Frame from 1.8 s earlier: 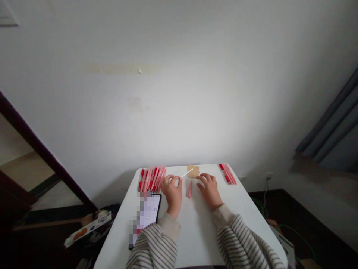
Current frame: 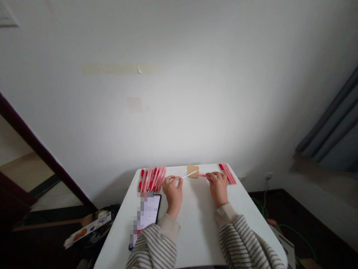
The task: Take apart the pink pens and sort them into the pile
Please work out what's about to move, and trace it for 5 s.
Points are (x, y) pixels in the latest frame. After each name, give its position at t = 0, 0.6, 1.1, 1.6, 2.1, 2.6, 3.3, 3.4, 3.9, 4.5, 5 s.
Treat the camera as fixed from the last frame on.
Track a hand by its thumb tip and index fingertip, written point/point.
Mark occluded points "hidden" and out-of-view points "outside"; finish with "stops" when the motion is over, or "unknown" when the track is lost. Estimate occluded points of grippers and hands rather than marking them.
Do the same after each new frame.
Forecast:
pink pen: (206, 176) (206, 175) (202, 178) stops
right hand: (209, 177)/(206, 175) (210, 176)/(207, 175) (204, 178)/(201, 176) (203, 178)/(200, 176) (202, 180)/(199, 179) (202, 181)/(199, 180) (204, 177)/(202, 177) stops

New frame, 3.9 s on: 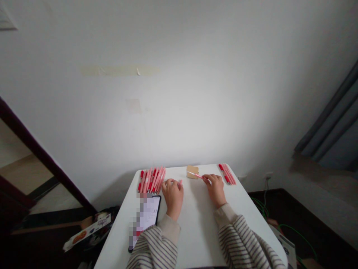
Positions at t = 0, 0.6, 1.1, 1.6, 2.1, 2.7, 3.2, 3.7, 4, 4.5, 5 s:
pink pen: (201, 177) (201, 178) (201, 179) (200, 179) (198, 181) (193, 182) stops
white pen refill: (192, 173) (192, 177) (191, 178) (190, 179) (190, 181) hidden hidden hidden hidden hidden hidden
left hand: (180, 182)/(179, 184) (181, 180)/(180, 180) (181, 180)/(181, 180) (180, 183)/(182, 181) (182, 183)/(185, 181) (184, 184)/(187, 182) stops

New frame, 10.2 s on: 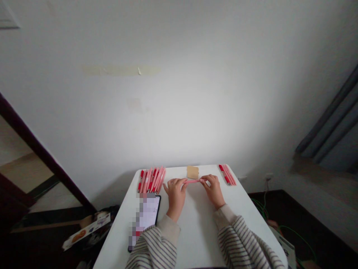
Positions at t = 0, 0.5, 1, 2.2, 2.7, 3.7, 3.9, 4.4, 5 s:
pink pen: (194, 182) (197, 182) (207, 180) (211, 182) (211, 183) (210, 176) (211, 175) (213, 175) (211, 180)
small brown paper square: (192, 173) (192, 173) (192, 173) (192, 173) (192, 173) (192, 173) (191, 173) (191, 181) (193, 187)
left hand: (186, 184)/(187, 180) (189, 186)/(190, 183) (193, 189)/(192, 183) (193, 196)/(193, 186) (193, 195)/(193, 186) (193, 190)/(190, 178) (192, 190)/(190, 179) (192, 190)/(193, 188) (196, 194)/(194, 190)
right hand: (200, 180)/(200, 180) (202, 178)/(204, 179) (218, 172)/(213, 175) (225, 172)/(217, 181) (223, 172)/(217, 179) (220, 171)/(217, 169) (221, 171)/(218, 170) (214, 172)/(211, 172) (202, 179)/(201, 178)

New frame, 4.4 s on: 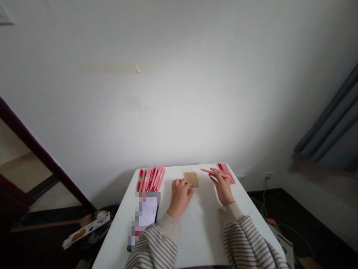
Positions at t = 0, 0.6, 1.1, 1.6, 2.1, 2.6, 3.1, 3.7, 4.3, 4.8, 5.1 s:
pink pen: (214, 173) (211, 178) (210, 176) (209, 177) (209, 176) (209, 176) (210, 175) (212, 175) (218, 175) (218, 178) (218, 180)
small brown paper square: (191, 179) (194, 186) (198, 187) stops
left hand: (193, 189)/(193, 186) (196, 193)/(195, 188) (196, 195)/(197, 188) stops
right hand: (215, 171)/(212, 170) (203, 178)/(202, 176) (203, 179)/(202, 180) (202, 180)/(201, 181) (202, 181)/(201, 181) (203, 180)/(202, 180) (204, 180)/(203, 180) (205, 177)/(204, 178) (213, 172)/(211, 171) (232, 172)/(217, 178) (230, 172)/(220, 182)

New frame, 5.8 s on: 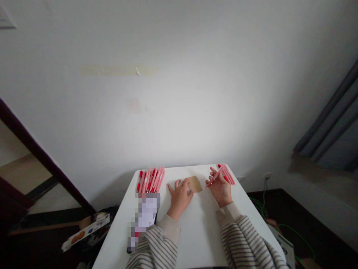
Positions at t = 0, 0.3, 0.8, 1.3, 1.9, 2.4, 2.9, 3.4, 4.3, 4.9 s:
pink pen: (215, 176) (215, 177) (207, 172) (195, 180) (198, 182) (204, 177) (217, 173) (222, 174) stops
small brown paper square: (194, 185) (191, 177) stops
left hand: (191, 192)/(190, 182) (188, 183)/(189, 177) (188, 180)/(187, 175) (189, 180)/(190, 178) (188, 180)/(189, 178) (193, 173)/(194, 170) (209, 170)/(208, 164) (216, 171)/(216, 167) (220, 173)/(218, 168) (220, 173)/(218, 168)
right hand: (220, 171)/(213, 169) (219, 171)/(213, 169) (207, 175)/(205, 171) (200, 183)/(197, 181) (209, 186)/(204, 184) (211, 181)/(209, 180) (224, 178)/(222, 178) (226, 178)/(226, 179) stops

